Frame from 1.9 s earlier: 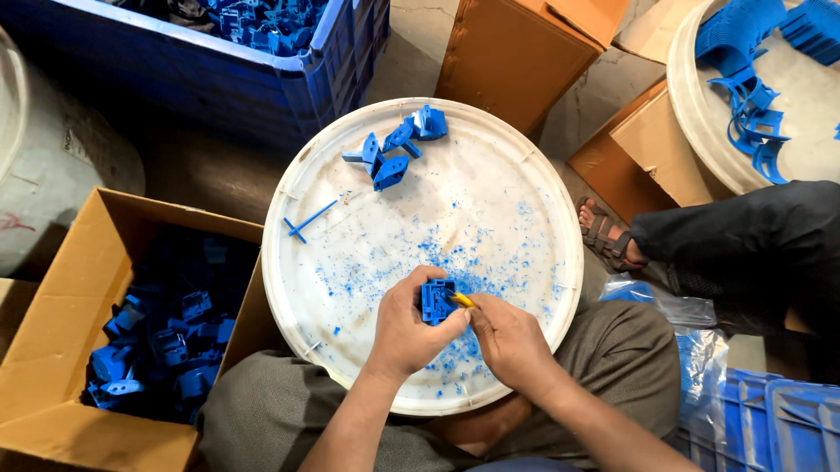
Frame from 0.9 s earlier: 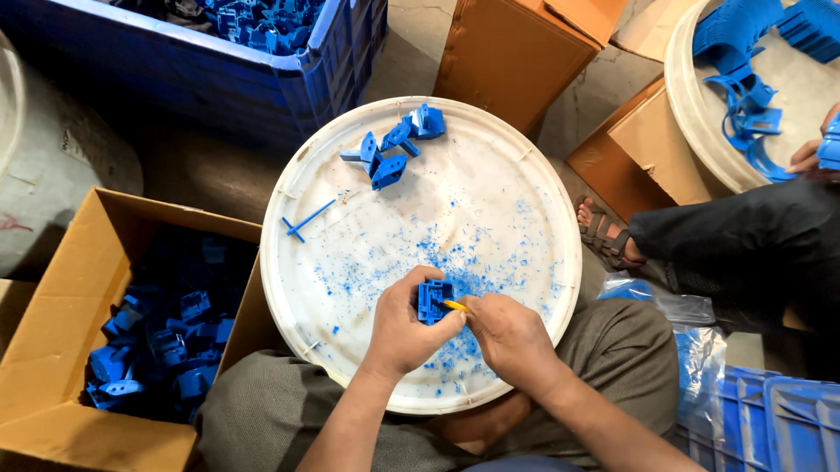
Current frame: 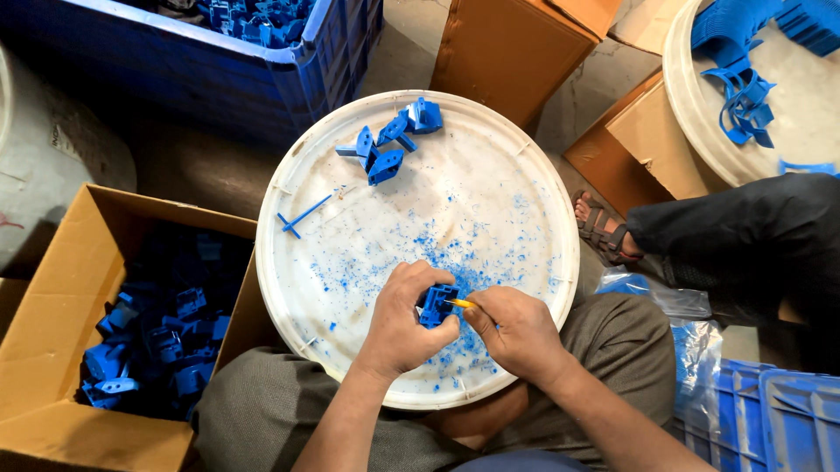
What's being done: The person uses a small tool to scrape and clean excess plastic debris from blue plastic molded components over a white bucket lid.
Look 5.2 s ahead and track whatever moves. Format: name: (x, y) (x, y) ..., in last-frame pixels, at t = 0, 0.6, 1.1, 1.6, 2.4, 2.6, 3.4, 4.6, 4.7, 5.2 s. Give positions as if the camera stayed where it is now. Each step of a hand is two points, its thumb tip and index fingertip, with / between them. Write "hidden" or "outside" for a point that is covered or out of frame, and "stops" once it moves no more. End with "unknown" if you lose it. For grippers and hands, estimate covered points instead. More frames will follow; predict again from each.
yellow-handled scraping knife: (465, 304) (461, 304) (461, 306) (461, 306) (454, 322) (455, 321) (460, 325) (459, 324) (458, 325) (464, 329)
left hand: (451, 318)/(449, 290) (470, 319)/(448, 283) (466, 321)/(448, 286) (467, 321)/(448, 284) (454, 334)/(450, 302) (454, 339)/(453, 304) (458, 345)/(457, 306) (462, 349)/(456, 302) stops
right hand: (465, 310)/(469, 301) (466, 316)/(464, 293) (466, 316)/(463, 293) (465, 315)/(463, 292) (465, 327)/(474, 337) (465, 329)/(471, 340) (467, 337)/(471, 315) (465, 333)/(468, 321) (466, 334)/(471, 324) (475, 336)/(472, 329)

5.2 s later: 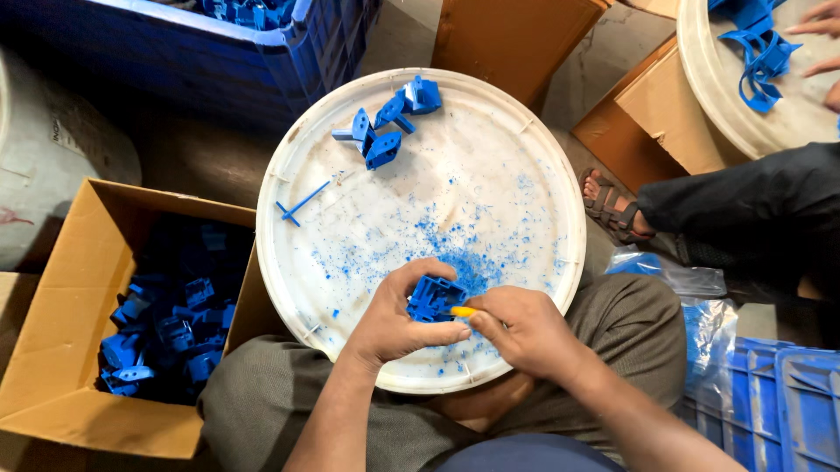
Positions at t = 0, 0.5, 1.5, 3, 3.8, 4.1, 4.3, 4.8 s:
blue plastic molded part: (434, 299) (429, 300) (421, 301) (437, 298) (444, 301) (440, 299) (440, 307) (449, 311)
yellow-handled scraping knife: (463, 312) (473, 290) hidden (481, 290) (480, 304) (476, 292) (481, 292) (483, 301)
left hand: (462, 336)/(453, 287) (459, 314)/(453, 279) (422, 274)/(427, 265) (416, 265)/(426, 269) (425, 261)/(431, 282) (418, 262)/(432, 280) (421, 268)/(436, 277) (436, 269)/(449, 277)
right hand: (474, 319)/(472, 312) (457, 303)/(455, 266) (476, 312)/(457, 296) (455, 311)/(476, 293) (450, 313)/(478, 309) (449, 308)/(476, 300) (455, 312)/(478, 299) (454, 317)/(485, 309)

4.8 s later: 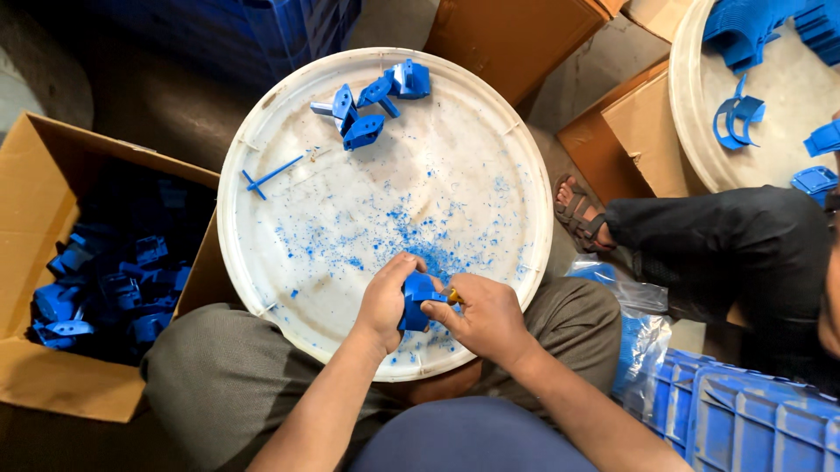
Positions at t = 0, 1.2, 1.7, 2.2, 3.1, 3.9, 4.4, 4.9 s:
yellow-handled scraping knife: (453, 296) (457, 296) (521, 289) (526, 269) (491, 254) (435, 287) stops
blue plastic molded part: (364, 131) (364, 131) (364, 131) (364, 131) (409, 268) (416, 302) stops
left hand: (409, 257)/(421, 267) (409, 260)/(423, 268) (133, 279)/(88, 276) (388, 161)/(376, 120) (407, 259)/(411, 239) (406, 258)/(409, 251) (405, 264)/(408, 256) (406, 265)/(409, 261)
right hand: (422, 310)/(455, 304) (436, 311)/(442, 296) (498, 293)/(488, 275) (496, 271)/(490, 249) (481, 260)/(481, 237) (404, 344)/(427, 284) (408, 347)/(434, 292) (407, 350)/(437, 297)

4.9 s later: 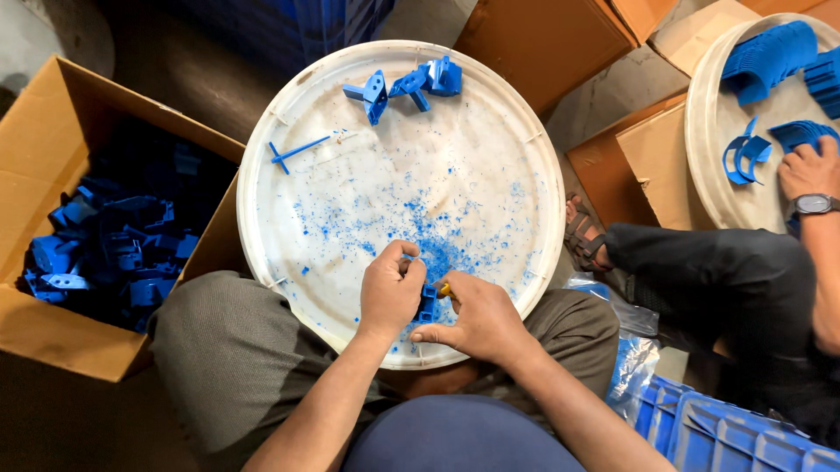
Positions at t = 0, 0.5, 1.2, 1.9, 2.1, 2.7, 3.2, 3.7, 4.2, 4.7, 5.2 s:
yellow-handled scraping knife: (445, 290) (442, 299) (442, 300) (441, 307) (441, 312) (438, 315) (437, 321) (464, 285) (457, 282) (457, 286) (453, 299)
left hand: (418, 262)/(420, 259) (419, 265)/(420, 260) (420, 266)/(421, 263) (421, 266)/(422, 263) (422, 268)/(422, 264) (420, 268)/(419, 264) (417, 268)/(417, 265) (413, 254)/(431, 269) (414, 254)/(428, 273) (418, 255)/(430, 273) (424, 260)/(432, 282)
right hand: (413, 343)/(445, 296) (412, 338)/(449, 310) (410, 338)/(446, 308) (410, 334)/(449, 317) (410, 334)/(449, 319) (408, 333)/(445, 319) (410, 330)/(438, 326) (443, 291)/(452, 294) (429, 307)/(457, 292) (428, 309)/(457, 294) (428, 310)/(457, 302)

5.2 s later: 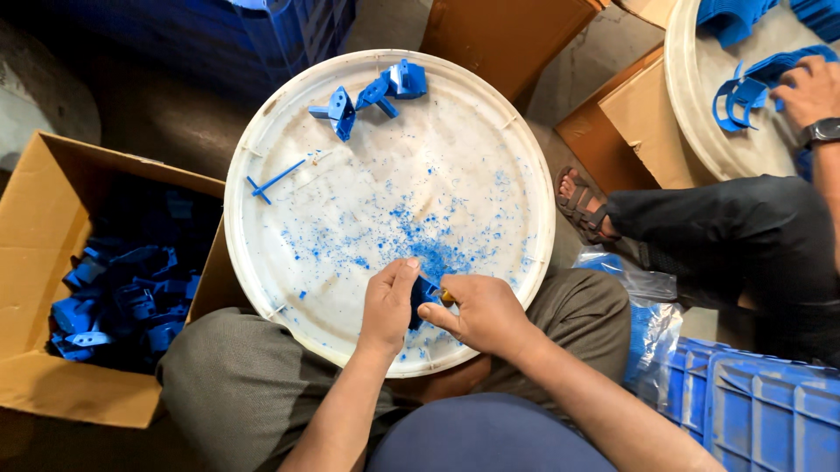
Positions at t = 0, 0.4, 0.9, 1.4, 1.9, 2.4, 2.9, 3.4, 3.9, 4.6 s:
left hand: (413, 262)/(425, 283) (399, 259)/(409, 284) (409, 258)/(408, 289) (405, 259)/(408, 278) (416, 281)/(410, 278) (418, 279)/(410, 278) (410, 259)/(419, 271) (411, 261)/(416, 276) stops
right hand: (422, 311)/(451, 299) (423, 309)/(451, 295) (418, 307)/(450, 296) (422, 308)/(446, 300) (416, 307)/(447, 297) (419, 304)/(449, 305) (418, 303)/(446, 298) (411, 324)/(442, 289) stops

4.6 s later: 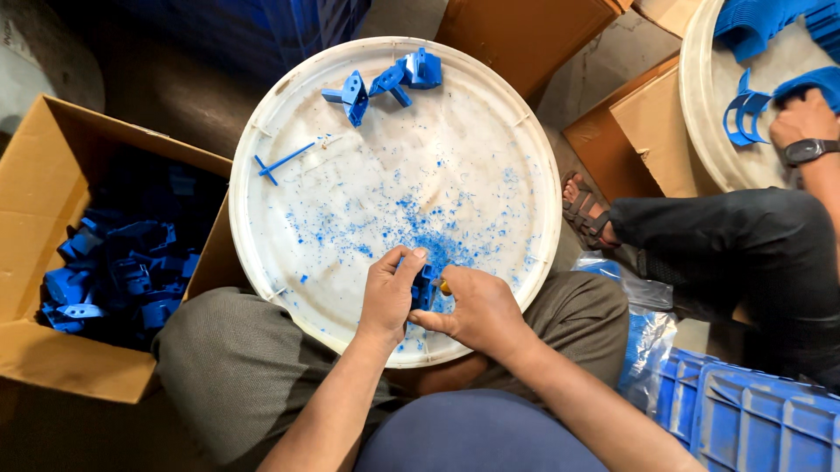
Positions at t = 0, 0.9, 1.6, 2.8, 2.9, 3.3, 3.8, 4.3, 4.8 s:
blue plastic molded part: (423, 288) (421, 282) (420, 283) (417, 280) (417, 281) (410, 273) (411, 274) (412, 272) (412, 266)
left hand: (420, 252)/(420, 270) (417, 249)/(418, 267) (415, 247)/(417, 266) (412, 244)/(413, 264) (409, 245)/(412, 263) (392, 243)/(397, 250) (390, 252)/(394, 250) (390, 250)/(395, 248) (397, 237)/(400, 241)
right hand: (413, 320)/(447, 289) (410, 315)/(451, 292) (413, 325)/(443, 281) (408, 319)/(449, 300) (409, 317)/(449, 303) (414, 313)/(448, 310) (416, 299)/(445, 296) (416, 297)/(445, 300) (420, 293)/(442, 285)

